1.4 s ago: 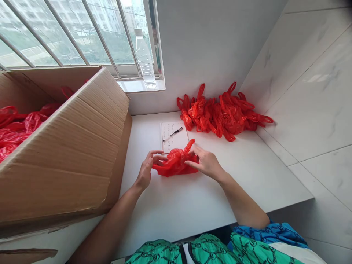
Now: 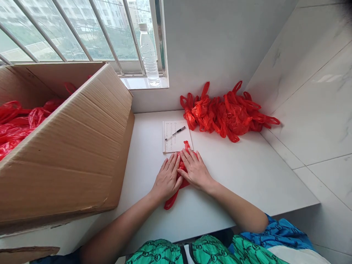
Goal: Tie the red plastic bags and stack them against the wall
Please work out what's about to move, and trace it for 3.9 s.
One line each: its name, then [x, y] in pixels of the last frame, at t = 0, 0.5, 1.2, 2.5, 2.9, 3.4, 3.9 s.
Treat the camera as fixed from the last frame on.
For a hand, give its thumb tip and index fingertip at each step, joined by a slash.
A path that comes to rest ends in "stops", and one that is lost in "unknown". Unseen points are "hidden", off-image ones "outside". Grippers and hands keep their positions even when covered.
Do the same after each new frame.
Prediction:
red plastic bag: [181, 173] [181, 173] [181, 174] [181, 174] [185, 168] [186, 166] [179, 162]
left hand: [181, 175]/[181, 157] [181, 175]/[181, 157] [182, 175]/[182, 157] [182, 175]/[183, 159] [177, 165]/[180, 159] [183, 164]/[181, 166] [172, 151]/[182, 150]
right hand: [178, 170]/[180, 153] [178, 170]/[180, 153] [178, 170]/[180, 154] [179, 170]/[180, 154] [197, 153]/[196, 153] [197, 157]/[198, 160] [191, 155]/[184, 155]

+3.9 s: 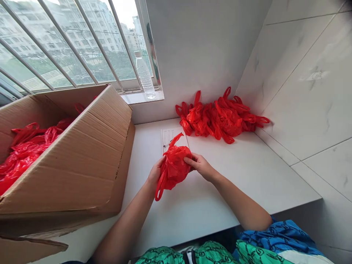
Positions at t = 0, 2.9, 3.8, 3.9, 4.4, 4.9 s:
red plastic bag: [195, 115] [195, 115] [195, 115] [194, 115] [201, 123] [176, 171]
left hand: [169, 155]/[179, 154] [178, 195]/[177, 198] [181, 179]/[182, 185] [181, 179]/[183, 185] [180, 177]/[183, 179] [163, 163]/[166, 158]
right hand: [185, 158]/[180, 158] [175, 151]/[174, 153] [191, 118]/[196, 114] [194, 116]/[198, 114] [209, 111]/[204, 108] [192, 150]/[189, 149]

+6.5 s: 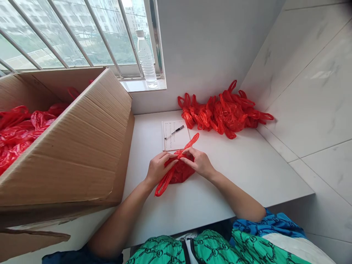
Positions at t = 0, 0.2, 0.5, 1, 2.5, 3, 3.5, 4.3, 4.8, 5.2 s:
red plastic bag: [179, 168] [179, 168] [176, 163] [179, 163] [179, 160] [182, 161] stops
white and red patterned packet: hidden hidden hidden hidden [177, 156] [179, 139] [175, 143] [179, 155] [176, 156] [175, 147]
left hand: [176, 161]/[177, 158] [174, 159]/[174, 160] [160, 151]/[162, 154] [173, 153]/[174, 153] [173, 173]/[171, 158] [180, 157]/[176, 149] [171, 145]/[167, 130] [171, 156]/[171, 153] [170, 164]/[169, 142] [174, 154]/[171, 146]
right hand: [182, 158]/[183, 156] [184, 157]/[184, 159] [198, 150]/[197, 152] [189, 150]/[188, 152] [179, 154]/[185, 152] [187, 137]/[185, 133] [185, 148]/[181, 139] [188, 151]/[185, 157] [183, 158]/[181, 156] [177, 151]/[172, 147]

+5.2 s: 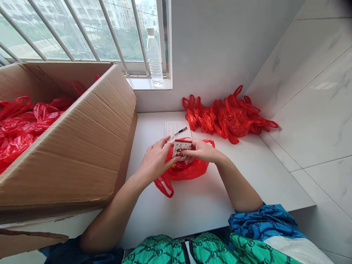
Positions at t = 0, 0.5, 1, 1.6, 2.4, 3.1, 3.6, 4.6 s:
white and red patterned packet: [182, 150] [181, 150] [185, 157] [181, 161] stops
red printed snack packet: hidden hidden hidden hidden [186, 153] [187, 154] [187, 163] [187, 163]
left hand: [178, 156]/[175, 148] [178, 150]/[177, 157] [177, 164]/[173, 155] [176, 165]/[174, 144] [177, 148]/[176, 154] [177, 152]/[176, 146] [179, 160]/[178, 154] [180, 147]/[180, 148]
right hand: [182, 153]/[176, 148] [184, 142]/[178, 146] [190, 150]/[187, 154] [194, 156]/[192, 156] [189, 141]/[191, 151] [197, 153]/[195, 156] [196, 159]/[195, 159] [185, 148]/[180, 146]

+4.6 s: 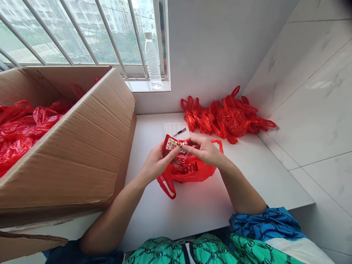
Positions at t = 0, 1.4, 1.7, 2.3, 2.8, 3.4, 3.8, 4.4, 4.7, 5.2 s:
red plastic bag: [190, 165] [190, 165] [190, 165] [197, 161] [197, 161] [195, 161] [189, 162] [187, 168] [188, 171] [190, 170]
cream and red snack packet: [175, 145] [187, 156] [194, 158] [194, 158] hidden hidden hidden hidden hidden hidden
left hand: [179, 148]/[179, 149] [174, 146]/[173, 153] [176, 157]/[176, 156] [165, 173]/[166, 173] [174, 127]/[173, 123] [194, 146]/[190, 128] [184, 137]/[191, 134] [170, 142]/[170, 138] [175, 159]/[174, 151] [189, 168]/[187, 154]
right hand: [183, 149]/[179, 148] [193, 155]/[194, 159] [207, 143]/[203, 139] [225, 136]/[226, 138] [223, 119]/[215, 117] [199, 128]/[191, 128] [195, 142]/[191, 140] [219, 184]/[219, 186] [213, 177]/[213, 152] [186, 175]/[187, 149]

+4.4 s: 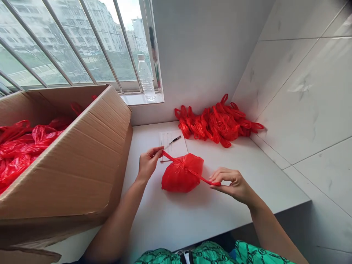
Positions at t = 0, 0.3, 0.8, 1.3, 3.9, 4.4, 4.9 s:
red plastic bag: [182, 175] [184, 178] [186, 177] [188, 179] [68, 138] hidden hidden
left hand: [165, 150]/[165, 147] [170, 166]/[169, 159] [185, 175]/[183, 161] [185, 176]/[183, 162] [60, 138]/[62, 130] [87, 156]/[88, 139] [161, 178]/[168, 169]
right hand: [212, 188]/[213, 189] [208, 182]/[206, 157] [183, 183]/[182, 156] [183, 183]/[181, 161] unknown

